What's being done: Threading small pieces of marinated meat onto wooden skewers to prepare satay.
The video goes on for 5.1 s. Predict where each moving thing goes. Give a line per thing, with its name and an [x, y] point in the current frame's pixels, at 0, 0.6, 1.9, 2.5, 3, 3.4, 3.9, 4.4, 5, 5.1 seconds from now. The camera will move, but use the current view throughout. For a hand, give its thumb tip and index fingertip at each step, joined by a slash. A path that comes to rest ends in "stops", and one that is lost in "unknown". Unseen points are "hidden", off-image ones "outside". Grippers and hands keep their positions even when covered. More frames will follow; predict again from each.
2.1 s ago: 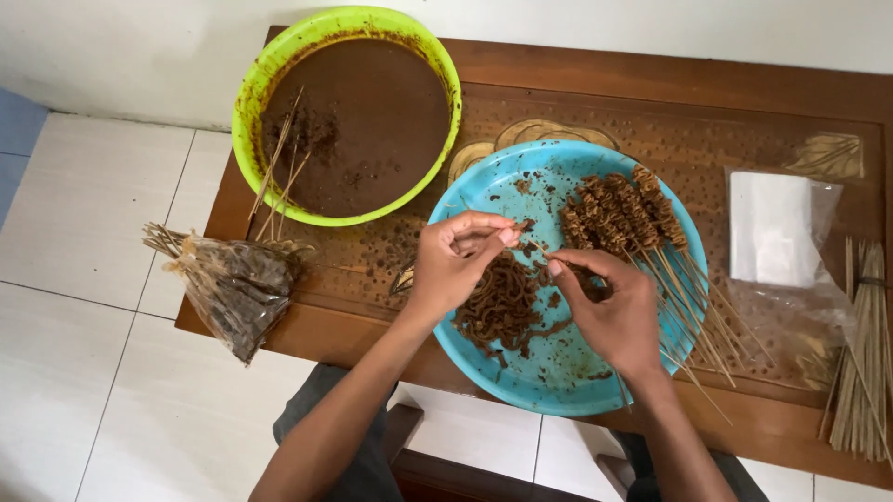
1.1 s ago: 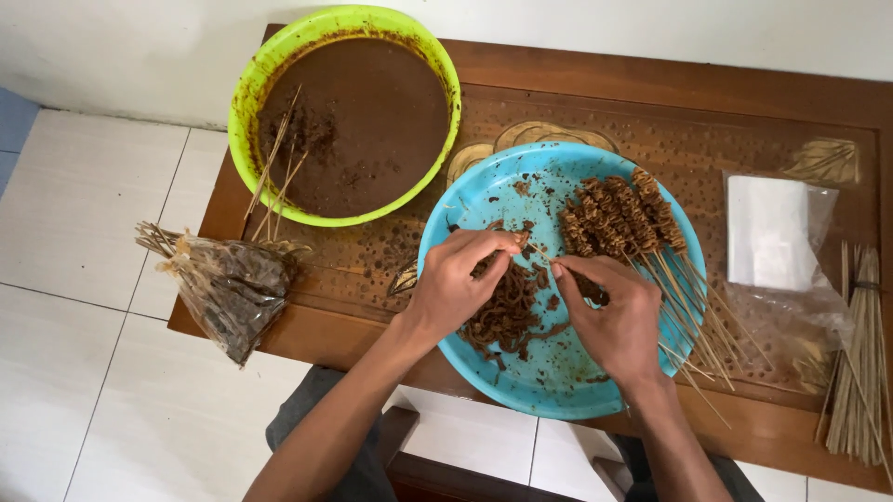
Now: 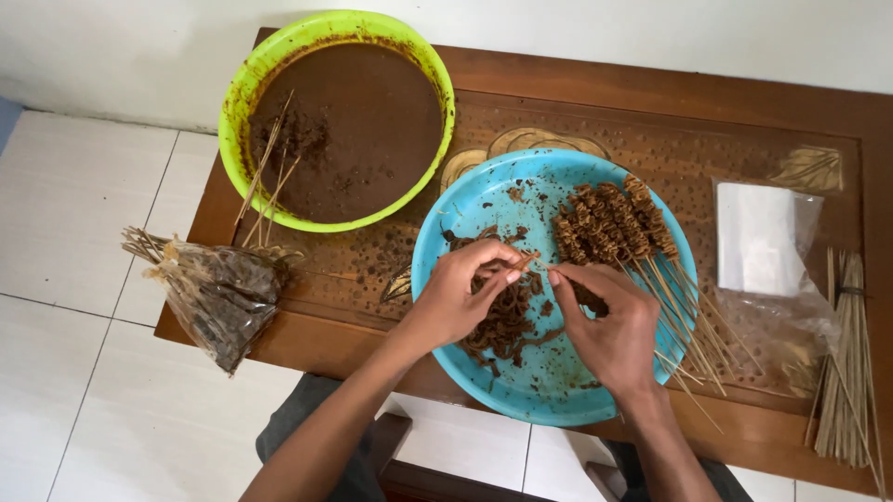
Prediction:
thin wooden skewer: [608, 315] [611, 305] [605, 309] [601, 307] [598, 307] [602, 310] [613, 342] [607, 334] [597, 331] [600, 332]
strip of marinated meat: [522, 262] [514, 263] [518, 285] [508, 278] [506, 277] [513, 285] [520, 304] [506, 292] [501, 287] [500, 287]
left hand: [518, 271]/[523, 263] [507, 256]/[513, 258] [515, 276]/[518, 273] [506, 272]/[506, 272] [501, 271]/[503, 270] [506, 280]/[509, 286] [516, 293]/[517, 296] [508, 286]/[509, 289] [500, 284]/[504, 287] [495, 281]/[501, 284]
right hand: [558, 271]/[553, 266] [565, 281]/[559, 275] [546, 291]/[532, 276] [538, 286]/[526, 270] [535, 285]/[525, 269] [538, 292]/[524, 280] [549, 316]/[537, 307] [537, 307]/[528, 296] [534, 301]/[518, 286] [532, 301]/[515, 285]

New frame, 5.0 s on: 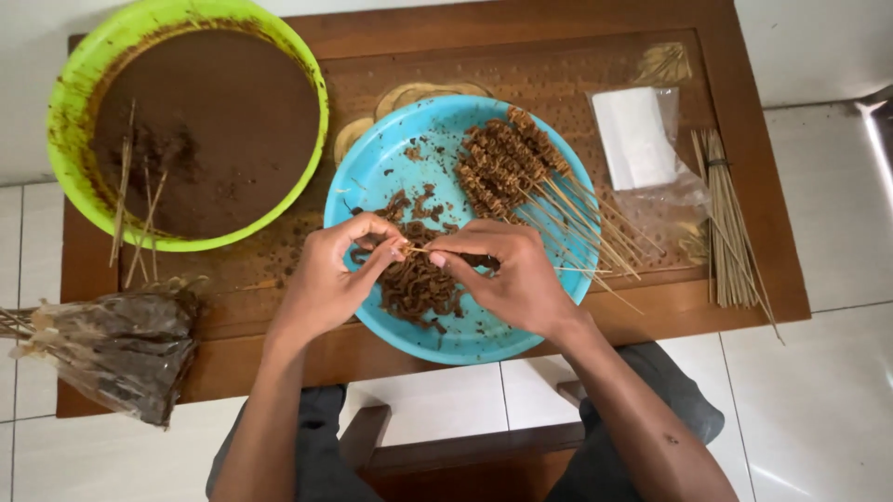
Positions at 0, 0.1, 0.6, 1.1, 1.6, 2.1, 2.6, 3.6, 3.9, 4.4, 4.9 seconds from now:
thin wooden skewer: [502, 261] [505, 261] [514, 259] [536, 259] [553, 270] [549, 271] [552, 266] [547, 260] [544, 265] [541, 260] [560, 268]
strip of marinated meat: [406, 248] [405, 249] [417, 264] [429, 258] [441, 234] [445, 231] [450, 226] [439, 244] [441, 254] [441, 258] [439, 237]
left hand: [405, 246]/[409, 248] [399, 244]/[406, 246] [414, 249]/[415, 262] [414, 244]/[424, 257] [422, 240]/[420, 217] [438, 240]/[424, 220] [438, 235]/[440, 227] [413, 234]/[422, 230] [422, 246]/[433, 245] [420, 249]/[426, 259] [424, 248]/[436, 221]
right hand: [439, 252]/[418, 241] [437, 252]/[415, 241] [443, 264]/[425, 256] [462, 257]/[451, 254] [465, 249]/[458, 251] [473, 234]/[463, 235] [480, 227]/[470, 228] [470, 242]/[461, 251] [469, 254]/[456, 257] [472, 255]/[457, 257] [474, 251]/[463, 252]

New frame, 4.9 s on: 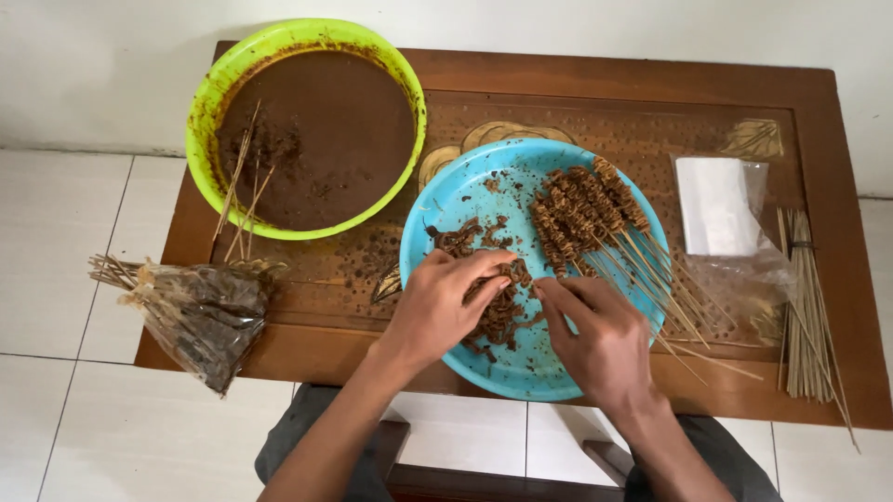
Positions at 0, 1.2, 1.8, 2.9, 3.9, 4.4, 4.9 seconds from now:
thin wooden skewer: [635, 325] [628, 327] [636, 312] [621, 319] [610, 308] [625, 316] [620, 328]
strip of marinated meat: [518, 272] [526, 271] [527, 276] [522, 301] [515, 293] [519, 278] [526, 272]
left hand: [500, 279]/[519, 256] [510, 287]/[517, 278] [497, 268]/[512, 272] [510, 305]/[514, 314] [495, 286]/[502, 286] [490, 287]/[511, 271] [514, 287]/[509, 256]

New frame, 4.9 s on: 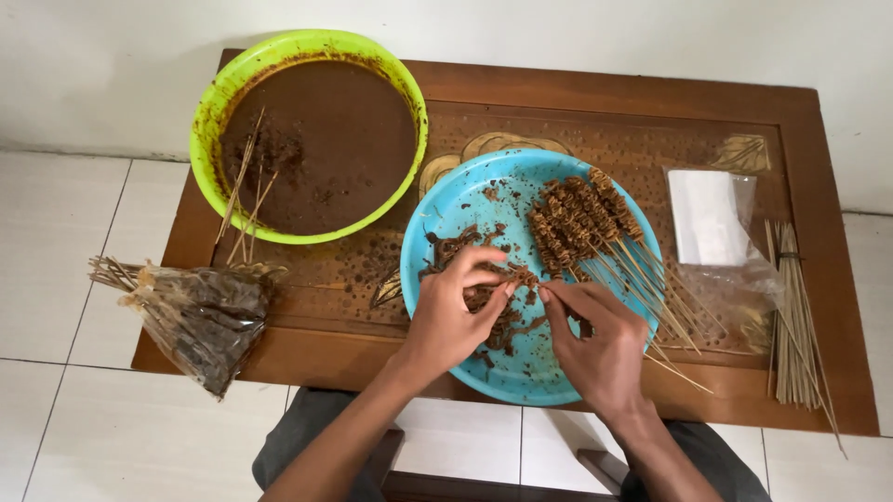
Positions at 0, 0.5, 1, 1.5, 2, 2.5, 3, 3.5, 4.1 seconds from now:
thin wooden skewer: [614, 332] [622, 328] [620, 317] [606, 318] [612, 311] [628, 324] [612, 327] [625, 315] [620, 315]
strip of marinated meat: [523, 276] [526, 277] [521, 289] [523, 301] [518, 293] [519, 284] [524, 275] [524, 279] [520, 293]
left hand: [512, 291]/[508, 261] [502, 286]/[517, 285] [490, 279]/[507, 275] [507, 295]/[507, 297] [497, 293]/[501, 290] [494, 285]/[510, 279] [505, 286]/[503, 244] [497, 264]/[504, 268] [497, 280]/[510, 283]
right hand: [547, 288]/[540, 288] [553, 286]/[546, 287] [547, 294]/[538, 296] [544, 309]/[531, 301] [542, 301]/[532, 300] [544, 293]/[537, 297] [551, 284]/[540, 286] [551, 284]/[542, 288] [545, 296]/[534, 301]

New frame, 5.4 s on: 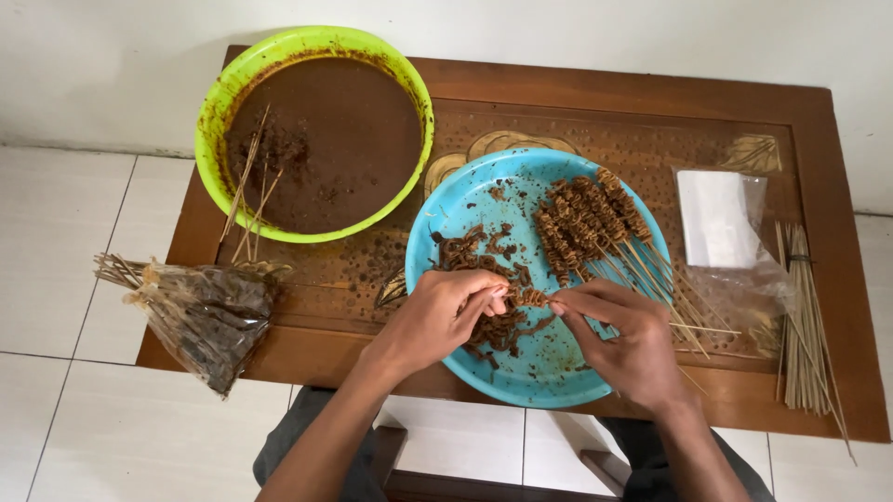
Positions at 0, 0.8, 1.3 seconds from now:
thin wooden skewer: [624, 314] [633, 340] [607, 328]
strip of marinated meat: [529, 297] [529, 284] [521, 276]
left hand: [492, 289]/[504, 298] [505, 299]/[520, 268] [502, 286]/[517, 263]
right hand: [557, 304]/[541, 298] [547, 301]/[546, 291] [530, 307]/[556, 260]

